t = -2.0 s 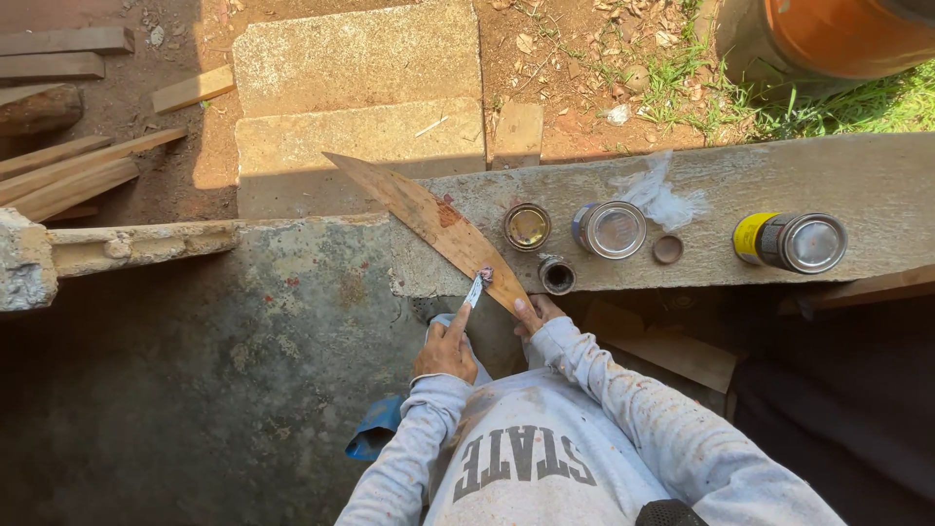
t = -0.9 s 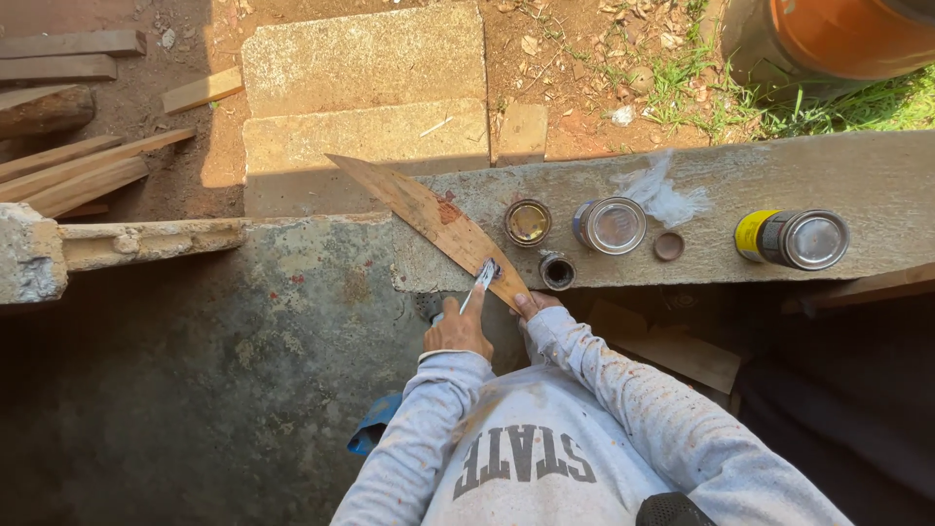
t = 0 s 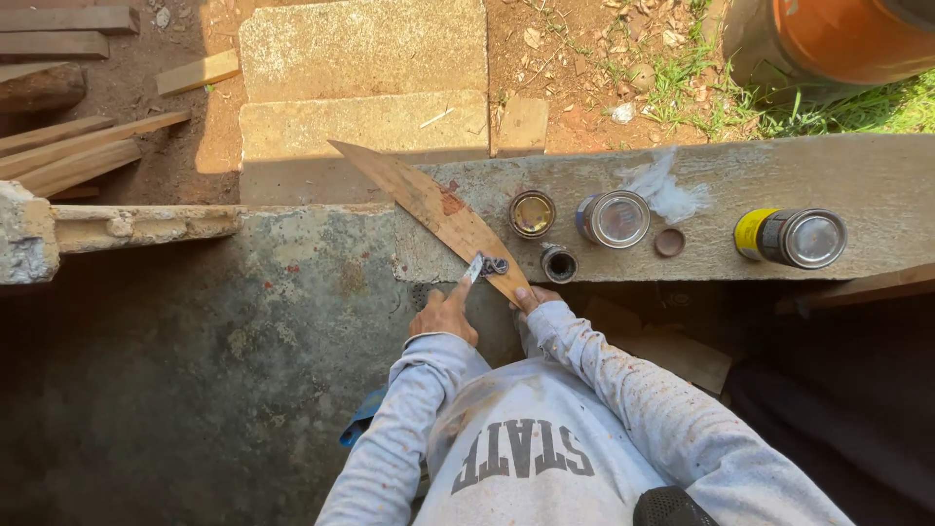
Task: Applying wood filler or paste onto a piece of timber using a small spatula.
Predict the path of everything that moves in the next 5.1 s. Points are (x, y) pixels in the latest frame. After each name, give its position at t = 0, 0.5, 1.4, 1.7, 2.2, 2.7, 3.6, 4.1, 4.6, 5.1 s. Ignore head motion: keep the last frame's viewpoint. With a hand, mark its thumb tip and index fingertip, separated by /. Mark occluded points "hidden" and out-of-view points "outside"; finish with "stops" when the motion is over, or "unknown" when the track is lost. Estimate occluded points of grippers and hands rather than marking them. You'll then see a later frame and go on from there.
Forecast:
thin metal spatula: (465, 283) (485, 298) (489, 299) (481, 296) (473, 296) (475, 298) (472, 294) (472, 313) (459, 290) (486, 304)
left hand: (467, 328)/(471, 294) (476, 347)/(482, 298) (479, 343)/(485, 295) (472, 336)/(478, 290) (464, 321)/(464, 298) (470, 336)/(477, 292) (469, 336)/(473, 290) (473, 348)/(477, 302) (450, 318)/(453, 289) (475, 319)/(479, 296)

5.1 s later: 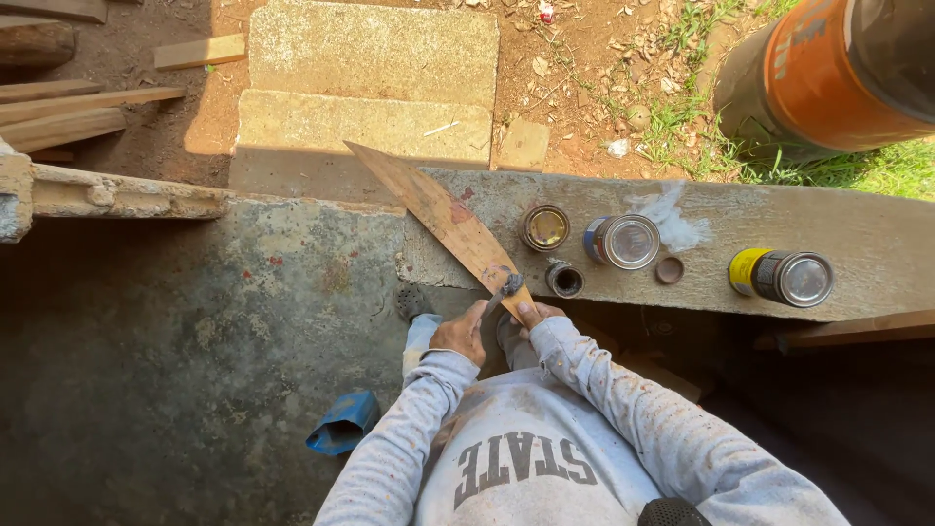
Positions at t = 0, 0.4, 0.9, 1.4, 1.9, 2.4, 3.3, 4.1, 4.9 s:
thin metal spatula: (488, 307) (475, 300) (471, 295) (482, 307) (479, 291) (479, 298) (474, 280) (493, 301) (476, 289)
left hand: (476, 321)/(482, 298) (465, 339)/(477, 298) (463, 329)/(475, 291) (468, 346)/(480, 300) (470, 311)/(470, 296) (470, 333)/(483, 294) (465, 287)/(467, 279) (484, 317)/(483, 303) (469, 304)/(470, 294)

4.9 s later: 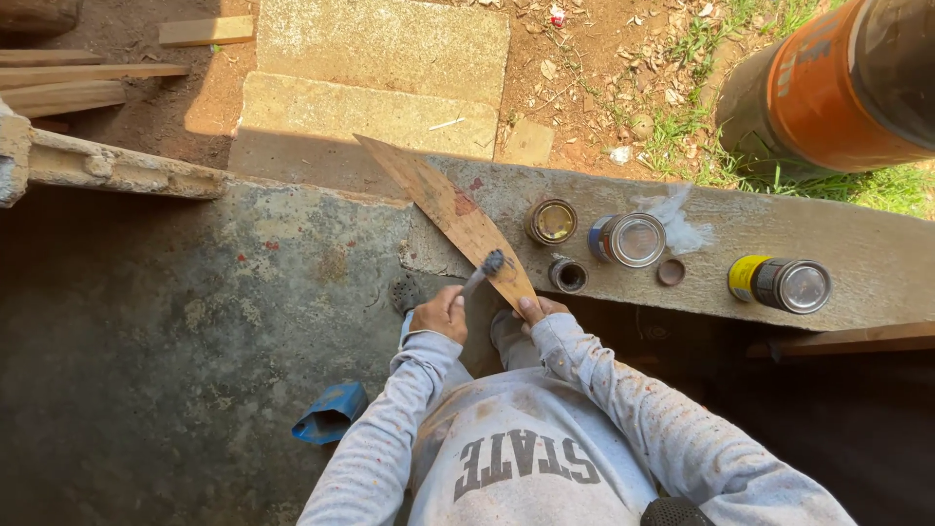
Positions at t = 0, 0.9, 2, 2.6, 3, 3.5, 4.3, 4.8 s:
thin metal spatula: (469, 285) (469, 298) (481, 284) (449, 298) (471, 290) (444, 319) (446, 310) (429, 297)
left hand: (462, 299)/(463, 290) (454, 328)/(472, 293) (479, 287)/(468, 307) (450, 304)/(454, 297) (476, 301)/(470, 286) (446, 329)/(444, 317) (443, 319)/(439, 337) (431, 321)/(413, 300)
right hand: (522, 298)/(517, 315) (522, 297)/(516, 324) (526, 300)/(519, 324) (527, 302)/(521, 326) (525, 301)/(519, 326) (527, 299)/(521, 324) (523, 299)/(517, 327) (528, 329)/(546, 301)

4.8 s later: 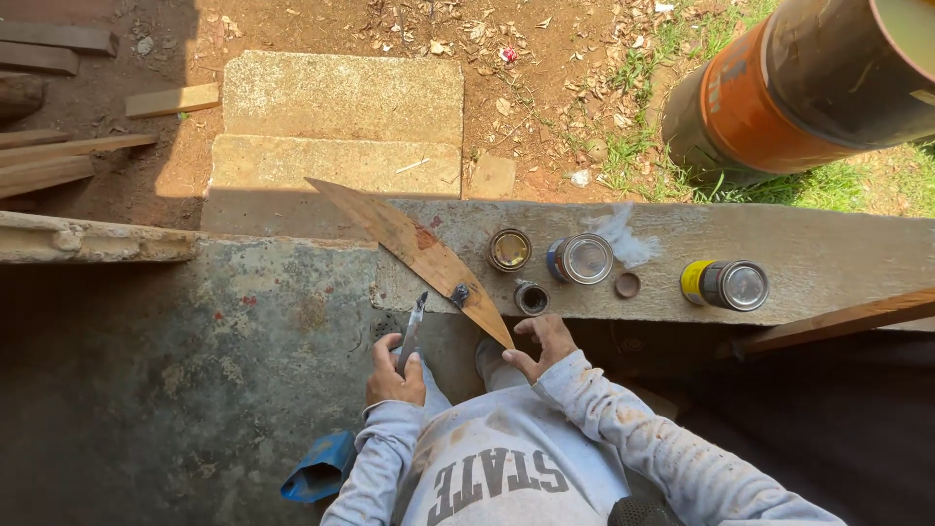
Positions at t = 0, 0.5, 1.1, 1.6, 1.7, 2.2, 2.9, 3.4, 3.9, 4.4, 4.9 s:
thin metal spatula: (411, 333) (445, 301) (456, 310) (459, 305) (461, 304) (482, 266) hidden hidden (464, 226) (436, 254) (428, 270)
small round gold can lid: (508, 248) (494, 259) (495, 259) (500, 260) (502, 259) (519, 264) hidden hidden hidden hidden hidden
left hand: (414, 356)/(395, 337) (439, 325)/(435, 296) (455, 322)/(453, 306) (452, 320)/(452, 305) (454, 321)/(455, 306) (472, 285)/(468, 275) (501, 276)/(484, 266) (502, 268)/(491, 261) (508, 270)/(499, 261) (450, 260)/(452, 251) (487, 269)/(483, 264)
right hand: (508, 354)/(523, 325) (507, 288)/(501, 235) (503, 287)/(493, 239) (505, 290)/(503, 246) (502, 289)/(499, 240) (518, 289)/(517, 246) (521, 322)/(516, 278) (506, 322)/(506, 285) (508, 322)/(505, 303) (516, 325)/(507, 284) (519, 327)/(509, 286)

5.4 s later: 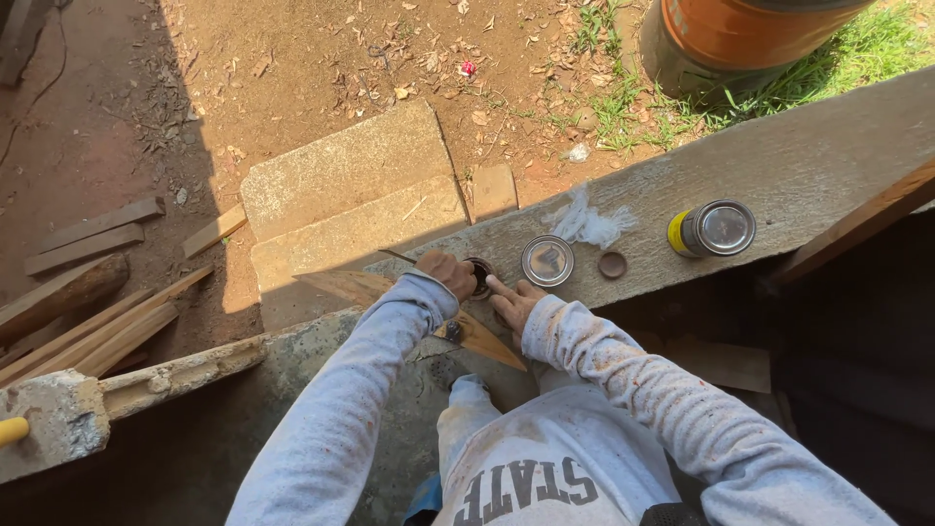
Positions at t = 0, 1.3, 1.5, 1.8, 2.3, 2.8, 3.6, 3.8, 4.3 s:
curved pointed wooden board: (383, 292) (383, 292) (383, 292) (383, 292) (383, 292) (383, 292) (402, 289) stops
thin metal spatula: (412, 262) (435, 299) (434, 301) (421, 314) (420, 354) (422, 370) (427, 354) (409, 354) (408, 361)
left hand: (458, 286)/(455, 287) (423, 304)/(423, 300) (422, 307)/(421, 304) (407, 326)/(406, 324) (409, 377)/(413, 377) (415, 382)/(415, 381) (428, 380)/(424, 353) (413, 382)/(418, 351) (405, 383)/(406, 352)
right hand: (521, 332)/(498, 300) (526, 337)/(501, 300) (525, 333)/(502, 299) (519, 331)/(492, 298) (482, 289)/(467, 250) (470, 284)/(453, 236) (492, 331)/(493, 346) (493, 333)/(494, 348) (491, 338)/(502, 358)

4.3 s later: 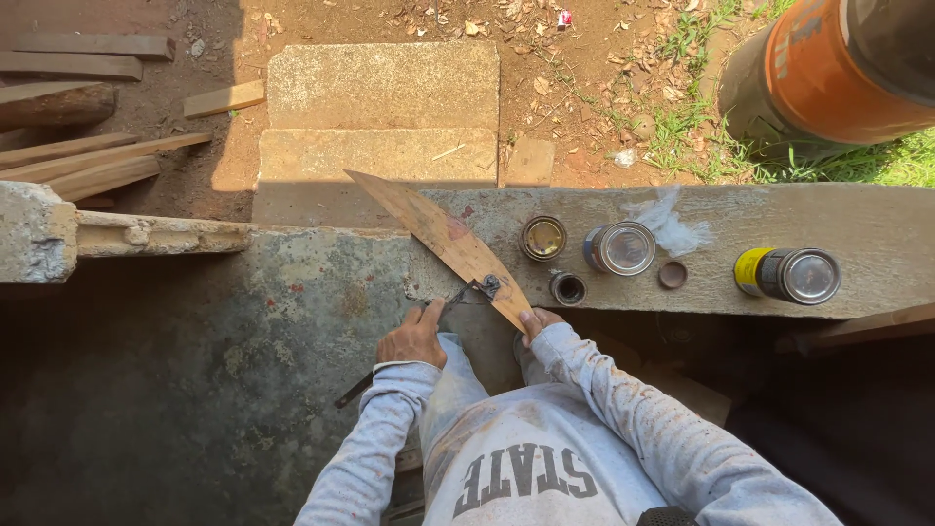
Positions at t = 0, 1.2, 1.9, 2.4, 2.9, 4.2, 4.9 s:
thin metal spatula: (444, 308) (451, 298) (452, 296) (476, 314) (466, 288) (446, 292) (449, 290)
left hand: (435, 329)/(444, 298) (445, 344)/(458, 303) (448, 344)/(459, 302) (464, 360)/(473, 313) (461, 338)/(471, 294) (435, 307)/(447, 286) (436, 301)/(462, 283)

